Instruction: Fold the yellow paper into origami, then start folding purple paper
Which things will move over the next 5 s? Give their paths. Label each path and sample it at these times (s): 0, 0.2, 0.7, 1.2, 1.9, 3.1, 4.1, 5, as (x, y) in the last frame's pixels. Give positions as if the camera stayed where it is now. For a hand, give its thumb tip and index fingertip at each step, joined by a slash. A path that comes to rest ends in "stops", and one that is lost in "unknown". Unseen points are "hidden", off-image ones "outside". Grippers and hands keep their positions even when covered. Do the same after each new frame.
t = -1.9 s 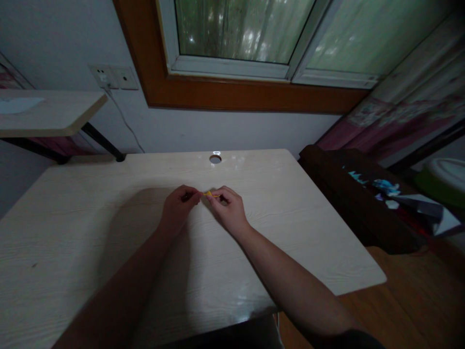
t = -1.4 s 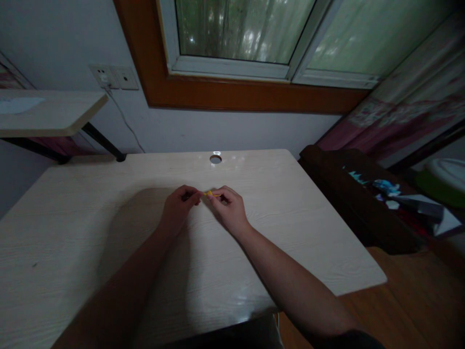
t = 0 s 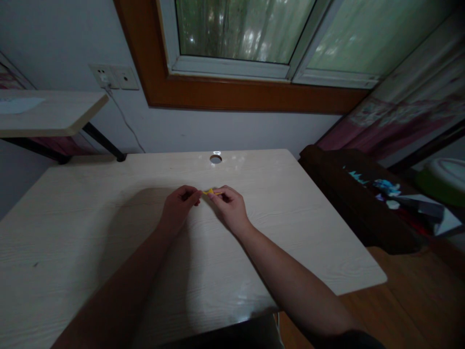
left hand: (200, 193)/(198, 196) (200, 192)/(197, 195) (198, 190)/(198, 190) (201, 194)/(201, 196) (204, 197)/(202, 196) (202, 196)/(202, 195) (205, 197)/(203, 192) (207, 200)/(203, 196)

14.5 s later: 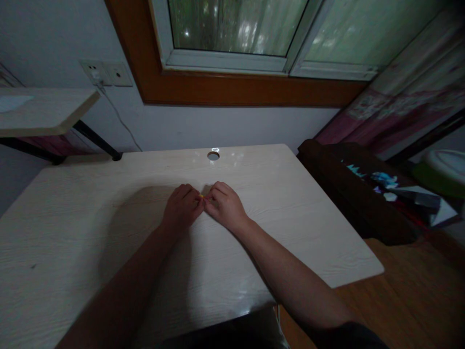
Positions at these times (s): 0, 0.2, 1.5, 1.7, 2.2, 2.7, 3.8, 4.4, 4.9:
left hand: (201, 200)/(199, 203) (200, 199)/(200, 202) (199, 198)/(198, 202) (200, 198)/(199, 201) (199, 195)/(201, 193) (199, 196)/(199, 196) stops

